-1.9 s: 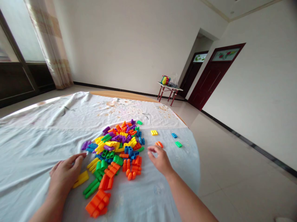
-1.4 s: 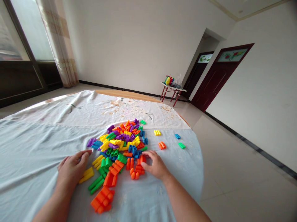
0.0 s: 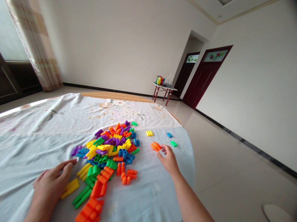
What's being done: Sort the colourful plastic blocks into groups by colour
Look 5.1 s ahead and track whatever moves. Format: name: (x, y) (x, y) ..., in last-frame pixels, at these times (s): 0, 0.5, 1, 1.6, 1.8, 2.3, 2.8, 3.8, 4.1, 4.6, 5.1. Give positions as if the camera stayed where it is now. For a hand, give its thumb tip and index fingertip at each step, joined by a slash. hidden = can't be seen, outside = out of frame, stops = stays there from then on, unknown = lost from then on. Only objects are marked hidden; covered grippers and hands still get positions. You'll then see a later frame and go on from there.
orange two-tube block: (157, 147) (163, 145) (160, 145) stops
orange two-tube block: (132, 174) (132, 174) (132, 174) (132, 174) (132, 174) (132, 174) (132, 174) (137, 169) (136, 168) (139, 165) (156, 154)
right hand: (159, 152)/(160, 147) (163, 148)/(164, 144) (161, 148)/(162, 144) (161, 148)/(160, 145) (161, 147)/(160, 145) (149, 155)/(146, 153) (133, 181)/(130, 168) (142, 172)/(135, 158) (137, 175)/(134, 164) (138, 171)/(138, 161) (157, 159)/(156, 149)

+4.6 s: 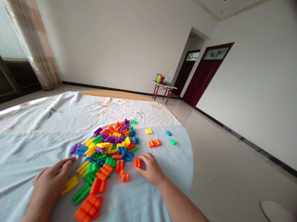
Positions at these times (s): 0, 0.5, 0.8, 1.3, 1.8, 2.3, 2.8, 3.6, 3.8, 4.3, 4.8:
orange two-tube block: (138, 163) (155, 152) stops
blue plastic block: (135, 141) (135, 141) (135, 141) (135, 141) (135, 141) (135, 141) (136, 141) (141, 146) (141, 154) (140, 159) (139, 162)
right hand: (138, 168)/(137, 158) (157, 157)/(155, 146) (155, 155)/(154, 148) (155, 155)/(155, 146) (155, 155)/(155, 148) (155, 151)/(155, 145) (140, 148)/(134, 139) (144, 148)/(142, 145) (145, 158)/(142, 154) (138, 164)/(138, 154) (136, 169)/(137, 156)

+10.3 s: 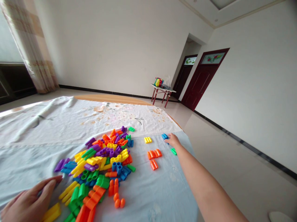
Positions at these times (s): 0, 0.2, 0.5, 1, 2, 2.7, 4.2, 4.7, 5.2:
green three-tube block: (103, 181) (103, 181) (103, 181) (103, 181) (103, 181) (103, 181) (135, 173) (131, 182) (132, 180)
right hand: (166, 139)/(167, 134) (162, 134)/(163, 131) (142, 152)/(139, 153) (128, 172)/(124, 165) (133, 166)/(130, 157) (132, 168)/(129, 160) (140, 172)/(138, 164) (138, 178)/(135, 170) (129, 193)/(132, 172)

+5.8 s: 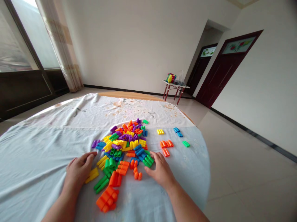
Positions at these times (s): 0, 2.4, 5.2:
green three-tube block: (148, 161) hidden (189, 149)
right hand: (148, 167)/(149, 152) (187, 145)/(188, 141) (173, 143)/(171, 139)

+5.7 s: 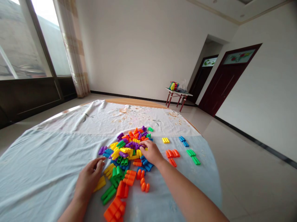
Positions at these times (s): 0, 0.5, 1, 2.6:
large orange block: (115, 210) (115, 210) (122, 197) (127, 191)
right hand: (141, 148)/(139, 145) (134, 149)/(131, 146) (118, 211)/(117, 190) (122, 177)/(121, 167)

